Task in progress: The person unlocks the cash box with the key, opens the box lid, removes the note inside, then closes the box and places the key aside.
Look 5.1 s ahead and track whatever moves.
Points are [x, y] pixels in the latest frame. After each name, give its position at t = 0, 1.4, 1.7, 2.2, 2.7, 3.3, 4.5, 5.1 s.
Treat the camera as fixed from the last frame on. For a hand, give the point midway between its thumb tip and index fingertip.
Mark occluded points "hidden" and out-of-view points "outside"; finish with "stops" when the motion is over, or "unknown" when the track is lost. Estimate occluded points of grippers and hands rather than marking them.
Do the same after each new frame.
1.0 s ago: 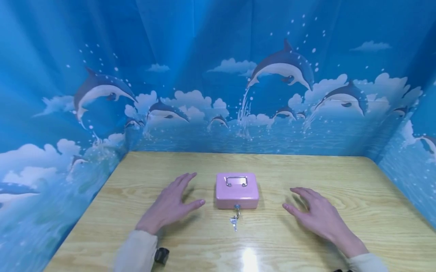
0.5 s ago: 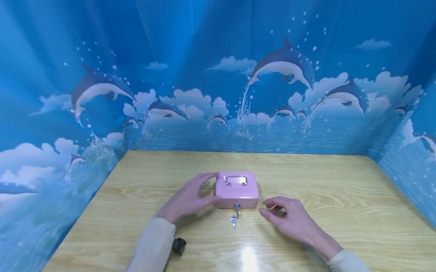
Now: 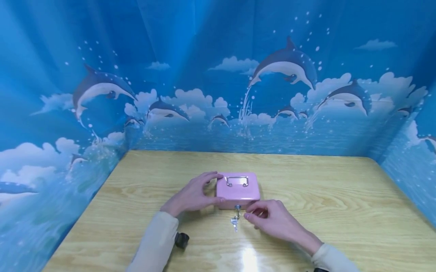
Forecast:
left hand: [224, 188] [226, 189] [226, 189] [225, 189] [226, 188] [224, 191] [221, 187] [221, 178]
right hand: [244, 216] [243, 219] [252, 215] [254, 194] [253, 195] [252, 195] [252, 186] [256, 178]

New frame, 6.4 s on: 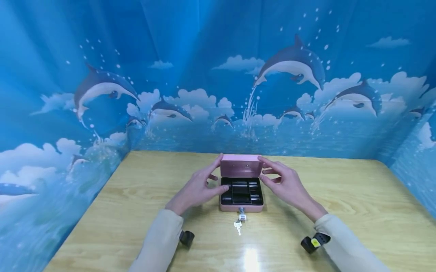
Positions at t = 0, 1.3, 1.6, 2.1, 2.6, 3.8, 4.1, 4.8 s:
black plastic coin tray: [241, 192] [241, 192] [241, 192] [241, 192] [242, 190] [241, 190] [241, 188] [255, 187]
left hand: [225, 171] [221, 187] [224, 191] stops
right hand: [259, 168] [258, 181] [251, 187] [243, 191] [241, 193] [240, 193] [242, 192] [256, 191]

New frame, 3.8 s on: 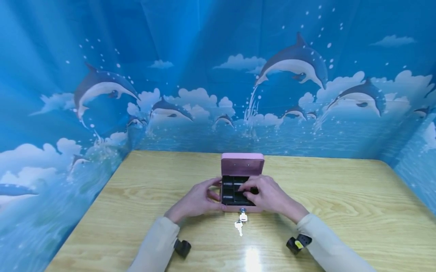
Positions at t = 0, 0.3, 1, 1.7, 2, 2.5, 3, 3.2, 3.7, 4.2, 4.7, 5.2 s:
black plastic coin tray: [242, 191] [242, 189] [256, 188] [278, 186] [285, 186] [292, 180] [296, 174] [297, 173] [297, 170] stops
right hand: [241, 194] [243, 192] [257, 192] [281, 190] [287, 190] [294, 184] [298, 177] [299, 176] [298, 172] [298, 169] [298, 165] [287, 175]

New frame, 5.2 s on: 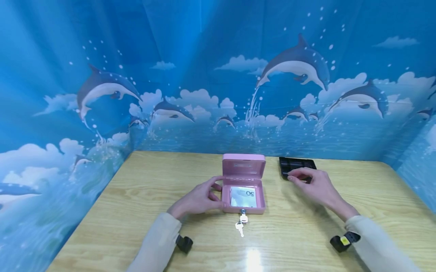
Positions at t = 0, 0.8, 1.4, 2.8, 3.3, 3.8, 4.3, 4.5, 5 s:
folded green 50 banknote: [243, 197] [243, 197] [243, 197] [245, 197] [245, 197] [249, 194] [248, 196] [248, 196] [259, 188]
right hand: [289, 176] [265, 190] [249, 192] [251, 195] [252, 194] [256, 188] [257, 193] [257, 193] [269, 180]

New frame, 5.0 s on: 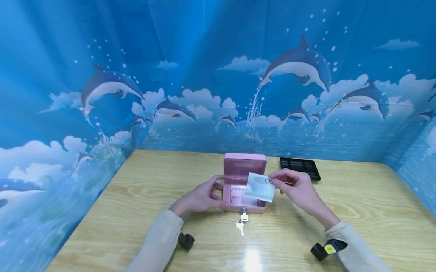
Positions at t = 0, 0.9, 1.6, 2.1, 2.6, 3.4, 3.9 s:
folded green 50 banknote: [260, 187] [283, 190] [288, 195] [288, 197] [289, 198] [294, 194] [294, 194]
right hand: [270, 180] [293, 180] [293, 186] [290, 190] [290, 190] [276, 187] [258, 191]

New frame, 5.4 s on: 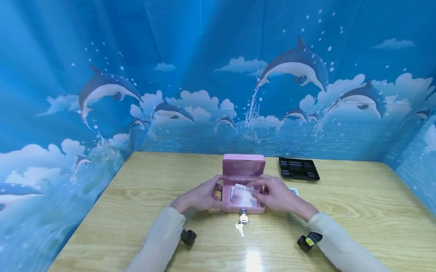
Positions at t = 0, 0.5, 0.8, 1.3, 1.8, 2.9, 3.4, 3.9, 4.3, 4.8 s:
folded pink banknote: [244, 196] [244, 197] [244, 197] [245, 197] [248, 194] [264, 190] [278, 191] [295, 192] [310, 194] [321, 196]
right hand: [249, 192] [250, 195] [250, 193] [249, 192] [254, 188] [270, 181] [284, 180] [300, 179] [313, 180] [323, 183]

